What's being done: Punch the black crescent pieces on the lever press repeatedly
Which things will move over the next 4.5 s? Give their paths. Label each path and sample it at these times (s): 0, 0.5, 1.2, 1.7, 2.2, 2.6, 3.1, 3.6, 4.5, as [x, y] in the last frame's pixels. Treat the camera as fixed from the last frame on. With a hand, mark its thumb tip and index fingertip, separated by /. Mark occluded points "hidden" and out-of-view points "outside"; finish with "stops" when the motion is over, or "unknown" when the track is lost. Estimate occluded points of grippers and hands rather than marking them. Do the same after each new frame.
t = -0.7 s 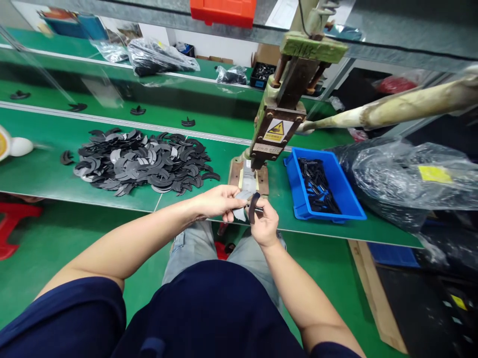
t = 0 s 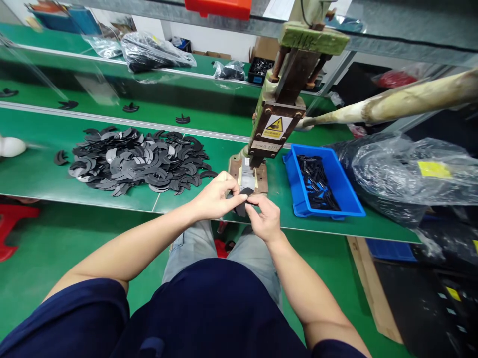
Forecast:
black crescent and strip assembly: [243, 201] [224, 176] [224, 110] stops
thin black strip: hidden hidden hidden hidden hidden [322, 176] [252, 202] [251, 205] [246, 206]
left hand: [245, 198]/[235, 198] [232, 174]/[227, 179] [221, 120]/[221, 120] [215, 177]/[216, 176] [219, 197]/[218, 193] [221, 196]/[222, 194] [249, 210]/[254, 201] [247, 212]/[248, 200] [242, 211]/[244, 204]
right hand: [247, 206]/[246, 203] [251, 207]/[251, 197] [287, 215]/[283, 212] [309, 201]/[312, 192] unknown

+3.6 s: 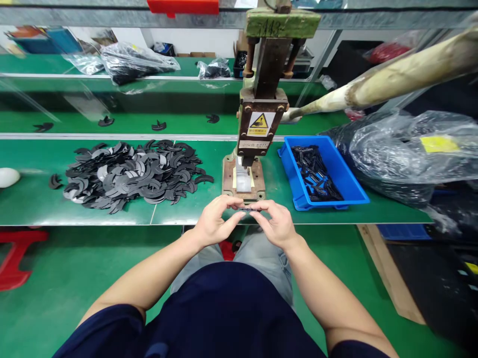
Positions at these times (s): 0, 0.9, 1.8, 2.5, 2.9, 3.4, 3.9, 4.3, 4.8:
press lever with taped handle: [381, 83] [381, 83] [318, 154] [302, 159] stops
thin black strip: [246, 208] [241, 210] [244, 172] stops
black crescent piece: [205, 178] [205, 178] hidden [205, 177] [211, 176] [214, 184] [231, 171] [241, 174] [240, 172]
left hand: [243, 215]/[243, 203] [237, 216]/[239, 207] [235, 174]/[242, 174] [204, 182]/[204, 173] [214, 181]/[212, 175] [213, 190]/[215, 182] [235, 168]/[227, 172] [242, 169]/[236, 169] [243, 169]/[235, 169]
right hand: [252, 214]/[251, 208] [250, 216]/[247, 209] [314, 178]/[313, 180] [298, 195]/[295, 200] [296, 198]/[293, 201] stops

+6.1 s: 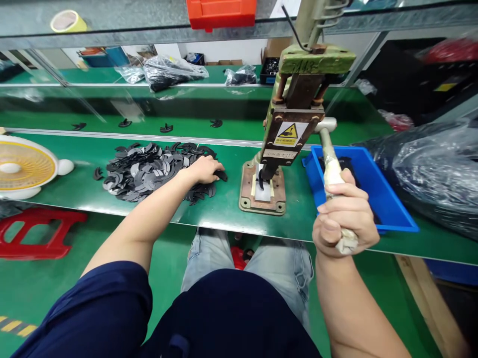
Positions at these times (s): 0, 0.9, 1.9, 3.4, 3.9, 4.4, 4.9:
press lever with taped handle: [333, 174] [332, 173] [330, 173] [335, 171] [457, 92] [457, 97] [457, 97]
thin black strip: [264, 181] [264, 181] [264, 181] [263, 180] [260, 178] [268, 199] [271, 206]
black crescent piece: [261, 180] [261, 180] [261, 180] [261, 180] [261, 179] [264, 200] [264, 204]
black crescent piece: [221, 175] [224, 177] [251, 175] [254, 177] [256, 176] [258, 197] [256, 202]
left hand: [218, 179]/[223, 170] [220, 182]/[225, 173] [256, 176]/[248, 179] [261, 177]/[251, 179] [258, 177]/[256, 180] [260, 194]/[247, 197] [265, 203]/[249, 204]
right hand: [327, 220]/[323, 220] [327, 219]/[324, 220] [321, 217]/[325, 221] [343, 212]/[343, 203] [409, 128]/outside [264, 205]/[267, 197] [262, 211]/[263, 206]

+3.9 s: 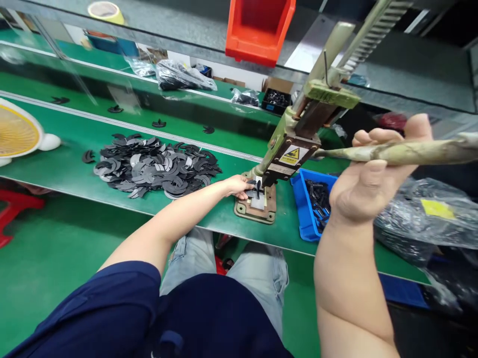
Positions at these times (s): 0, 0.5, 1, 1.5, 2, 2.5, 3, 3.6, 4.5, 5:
thin black strip: [255, 188] [265, 207] [268, 214] [265, 215] [265, 218] [268, 215] [234, 155] [258, 149] stops
black crescent piece: [258, 188] [264, 206] [264, 211] [264, 209] [265, 213] [268, 209] [234, 153] [259, 148] stops
black crescent piece: [250, 186] [254, 205] [254, 210] [258, 213] [259, 221] [262, 217] [232, 155] [259, 149] stops
left hand: [256, 186]/[253, 188] [262, 200]/[248, 201] [265, 208]/[250, 207] [259, 211]/[250, 213] [260, 211]/[248, 216] [264, 209]/[254, 209] [233, 158]/[230, 159] [236, 155]/[236, 155] [254, 156]/[252, 154] [245, 162]/[243, 158]
right hand: [377, 167]/[424, 119] [262, 210]/[264, 204] [259, 215]/[260, 211] [259, 220]/[258, 215] [260, 222]/[258, 219] [263, 220]/[262, 215] [269, 234]/[267, 229] [331, 223]/[329, 220] [316, 217]/[316, 218] [319, 220]/[322, 218]

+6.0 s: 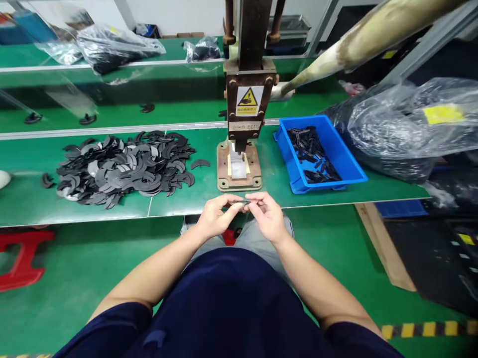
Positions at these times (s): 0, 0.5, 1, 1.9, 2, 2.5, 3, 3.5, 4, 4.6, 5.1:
press lever with taped handle: [358, 46] [358, 46] [358, 46] [294, 137] stops
thin black strip: [243, 202] [238, 204] [239, 180] [238, 160] stops
black crescent piece: [200, 162] [200, 162] [200, 162] [200, 162] [201, 162] [206, 159] [208, 154] [215, 154] [229, 157] [234, 158] [236, 158]
left hand: [241, 206]/[243, 202] [238, 208]/[242, 202] [235, 185]/[232, 178] [232, 161]/[236, 160] [224, 157]/[229, 154] [203, 165]/[202, 159] [204, 157]/[205, 157] [214, 158]/[213, 153] [235, 153]/[226, 156] [239, 158]/[236, 158] [224, 183]/[227, 181]
right hand: [251, 203]/[246, 199] [248, 203]/[245, 200] [265, 178]/[260, 170] [282, 172]/[287, 176] [283, 175]/[286, 177] [287, 172]/[289, 179] stops

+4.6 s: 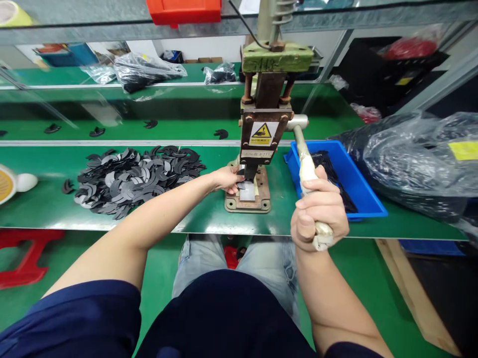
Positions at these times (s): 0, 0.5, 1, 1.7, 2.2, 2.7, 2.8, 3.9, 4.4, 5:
press lever with taped handle: [308, 170] [307, 170] [306, 170] [305, 169] [306, 170] [306, 169] [307, 168] [410, 87] stops
thin black strip: [247, 181] [247, 181] [247, 181] [247, 181] [247, 181] [247, 181] [247, 181] [253, 195] [258, 205] [252, 207]
black crescent piece: [242, 179] [245, 180] [245, 180] [245, 180] [245, 180] [245, 180] [245, 180] [248, 193] [252, 204] [250, 201]
black crescent piece: hidden hidden [201, 197] [218, 182] [229, 179] [236, 177] [237, 177] [232, 196] [236, 208] [242, 216]
left hand: [247, 180]/[244, 179] [231, 206]/[234, 203] [203, 200]/[207, 193] [213, 183]/[219, 180] [232, 181]/[227, 181] [239, 176]/[233, 178] [240, 176]/[231, 178] [238, 191]/[227, 194] [247, 204]/[233, 205] [248, 206]/[236, 209]
right hand: [301, 213]/[301, 217] [297, 211]/[302, 215] [298, 211]/[301, 216] [298, 213]/[302, 216] [298, 213]/[302, 215] [299, 214]/[303, 216] [300, 213]/[304, 216] [253, 201]/[255, 192] [247, 212]/[247, 207] [253, 219]/[250, 213]

